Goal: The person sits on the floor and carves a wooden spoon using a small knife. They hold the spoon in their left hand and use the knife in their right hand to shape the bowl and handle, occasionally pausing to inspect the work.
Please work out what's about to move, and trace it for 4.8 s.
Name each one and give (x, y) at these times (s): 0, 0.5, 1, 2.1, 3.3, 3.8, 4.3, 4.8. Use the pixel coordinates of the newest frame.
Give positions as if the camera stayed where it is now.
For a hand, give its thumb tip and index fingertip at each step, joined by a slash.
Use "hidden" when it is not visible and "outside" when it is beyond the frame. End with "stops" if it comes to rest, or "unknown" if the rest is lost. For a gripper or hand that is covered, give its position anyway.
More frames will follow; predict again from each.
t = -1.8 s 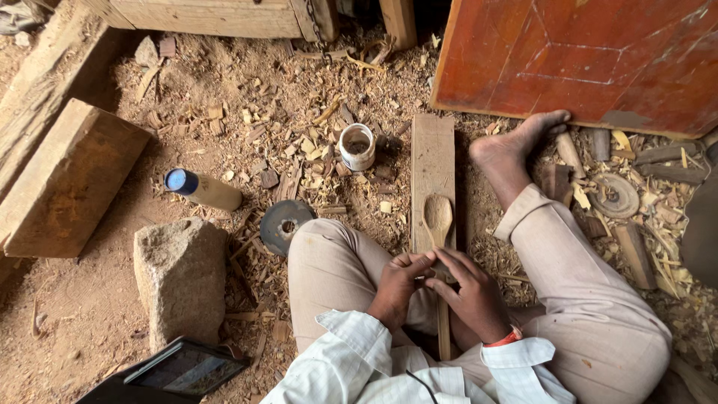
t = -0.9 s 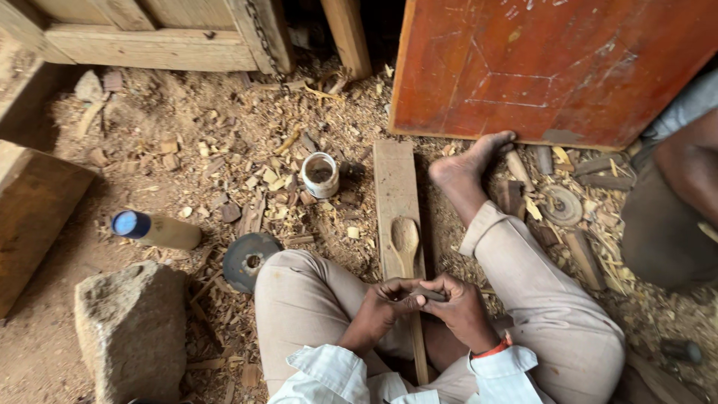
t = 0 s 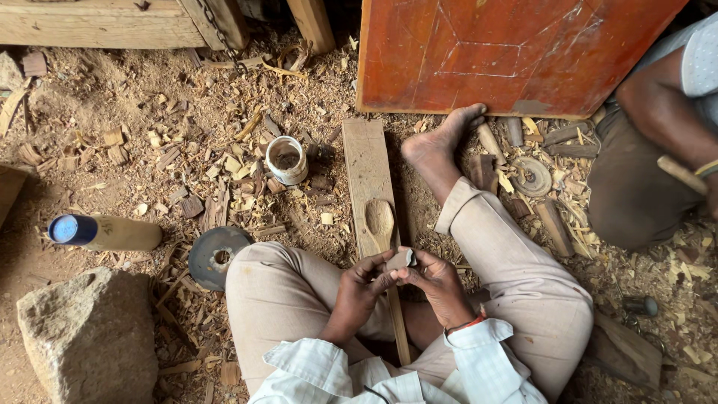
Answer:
wooden spoon: (385, 248) (388, 246) (393, 250) (400, 253) (393, 237) stops
small dark scraper piece: (402, 259) (417, 245) (394, 212) hidden hidden hidden hidden hidden
left hand: (394, 274)/(393, 253) (404, 280)/(383, 248) (402, 271)/(396, 276) (407, 274)/(399, 270) (392, 266)/(380, 224) stops
right hand: (402, 271)/(398, 250) (423, 251)/(415, 243) (392, 212)/(397, 210) (397, 221)/(403, 220) (401, 204)/(403, 202) (403, 202)/(401, 202) (405, 199)/(406, 198) (406, 207)/(406, 209)

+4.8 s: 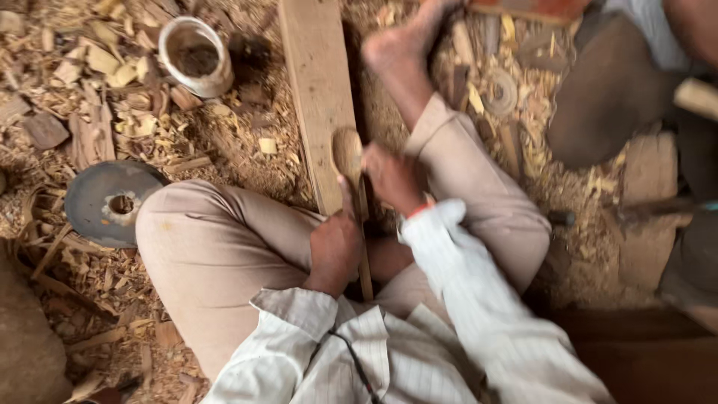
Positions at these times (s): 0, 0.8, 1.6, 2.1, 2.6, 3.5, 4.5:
wooden spoon: (357, 202) (355, 205) (357, 189) (367, 270) (351, 285) (330, 271) (345, 198)
small dark scraper piece: hidden (350, 155) (428, 161) (423, 180) (420, 176) (409, 174) (383, 170)
left hand: (348, 228)/(333, 180) (349, 224)/(333, 182) (362, 193)/(348, 171) (357, 296)/(352, 257) (357, 304)/(339, 262) (339, 291)/(324, 243) (350, 201)/(354, 207)
right hand: (360, 154)/(359, 155) (355, 157)/(359, 154) (435, 158)/(428, 158) (429, 175)/(421, 174) (429, 177)/(423, 171) (420, 176)/(411, 167) (384, 179)/(385, 168)

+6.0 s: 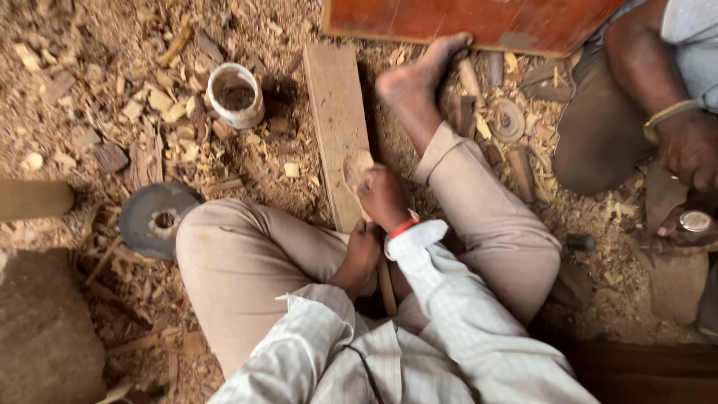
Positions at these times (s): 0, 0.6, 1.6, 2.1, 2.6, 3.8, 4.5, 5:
wooden spoon: (368, 220) (369, 221) (364, 226) (371, 219) (374, 233) (372, 213) (372, 211) (369, 228)
small dark scraper piece: hidden (355, 174) (362, 169) (366, 167) (375, 200) hidden hidden hidden
right hand: (353, 185)/(356, 185) (364, 176)/(365, 176) (387, 186)/(387, 185) (373, 174)/(378, 172) (377, 176)/(381, 181) (368, 183)/(375, 181) (361, 183)/(366, 183) (357, 178)/(358, 171)

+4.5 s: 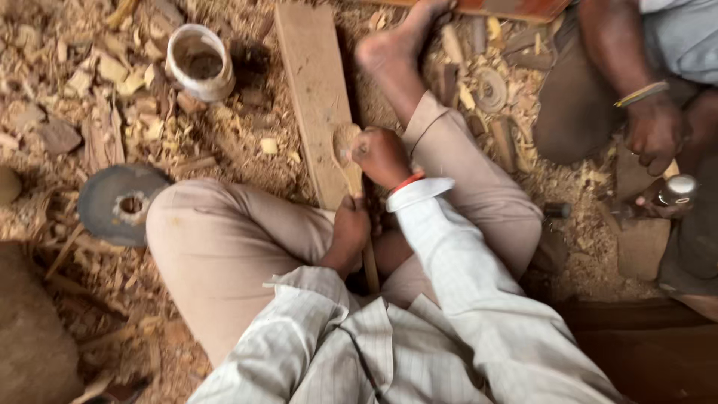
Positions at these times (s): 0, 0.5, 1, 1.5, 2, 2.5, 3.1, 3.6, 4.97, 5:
wooden spoon: (357, 194) (353, 211) (354, 210) (353, 207) (356, 192) (354, 198) (355, 213) (353, 199) stops
right hand: (347, 164)/(352, 165) (345, 159)/(346, 152) (342, 169)/(342, 165) (345, 156)/(343, 153) (345, 158)/(345, 156) (347, 162)/(347, 161) (348, 155)/(349, 152) (343, 164)/(347, 163) (342, 157)/(338, 156) (341, 156)/(338, 156)

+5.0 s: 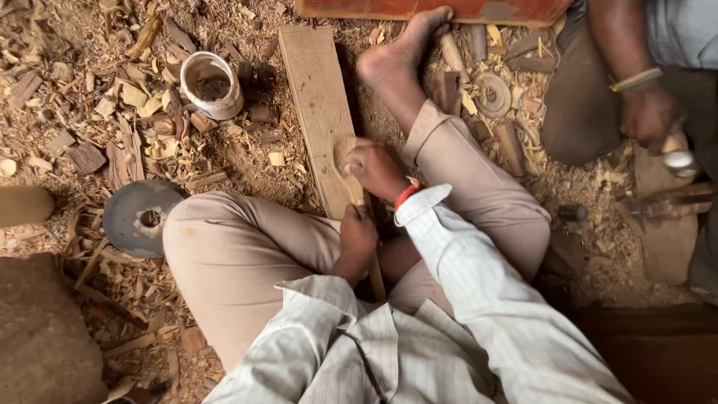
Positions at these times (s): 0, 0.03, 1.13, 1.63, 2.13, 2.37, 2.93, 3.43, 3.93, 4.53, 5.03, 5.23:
wooden spoon: (358, 202) (357, 200) (335, 135) (324, 152) (353, 199) (354, 209) (334, 163) (326, 152) (340, 169) (347, 170) (346, 161) (349, 176)
small dark scraper piece: hidden hidden (399, 172) (413, 173) (433, 187) (414, 189) (341, 132) (330, 111) (338, 133) (348, 157) (347, 161) (347, 163)
flat wooden plank: (322, 121) (322, 121) (322, 121) (332, 144) (362, 196) (360, 195) (320, 140) stops
left hand: (361, 201)/(363, 211) (362, 201)/(364, 211) (336, 142)/(341, 144) (335, 162)/(298, 150) (381, 206)/(336, 180) (382, 221)/(344, 196) (351, 210)/(342, 171) (340, 198)/(325, 170) (349, 200)/(334, 176) (360, 206)/(345, 188) (362, 211)/(347, 195) (357, 206)/(342, 191)
right hand: (345, 156)/(341, 155) (345, 155)/(342, 155) (400, 168)/(392, 168) (416, 172)/(407, 171) (440, 182)/(424, 189) (420, 183)/(408, 182) (346, 136)/(349, 127) (344, 139)/(340, 129) (349, 139)/(349, 134) (351, 153)/(352, 145) (349, 146)/(349, 136) (360, 160)/(359, 141)

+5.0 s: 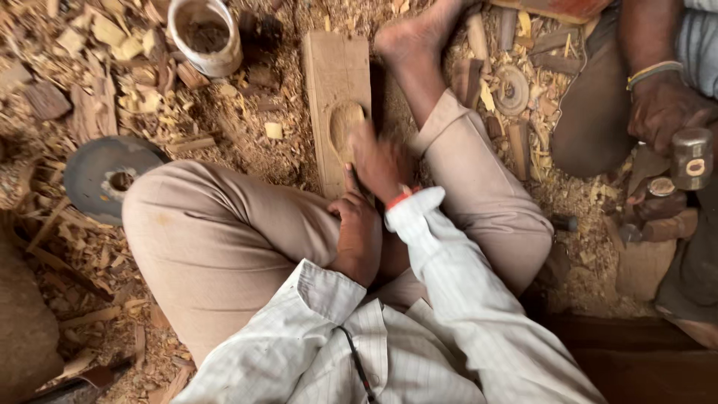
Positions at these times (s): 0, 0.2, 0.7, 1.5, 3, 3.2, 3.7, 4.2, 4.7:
wooden spoon: (350, 163) (352, 179) (353, 175) (343, 169) (350, 176) (347, 163) (345, 174) (341, 161) (347, 175)
small dark scraper piece: (352, 164) (352, 166) (351, 171) hidden hidden hidden hidden hidden (339, 153)
left hand: (362, 217)/(347, 198) (358, 212)/(343, 194) (358, 222)/(343, 203) (358, 223)/(342, 207) (358, 220)/(344, 212) (360, 216)/(348, 209) (357, 218)/(345, 203) (362, 223)/(351, 210) (367, 228)/(358, 186)
right hand: (358, 148)/(358, 137) (365, 163)/(367, 143) (357, 158)/(352, 147) (361, 149)/(360, 134) (356, 155)/(355, 144) (351, 146)/(356, 129) (352, 156)/(352, 135) (344, 150)/(346, 144) (338, 150)/(343, 143)

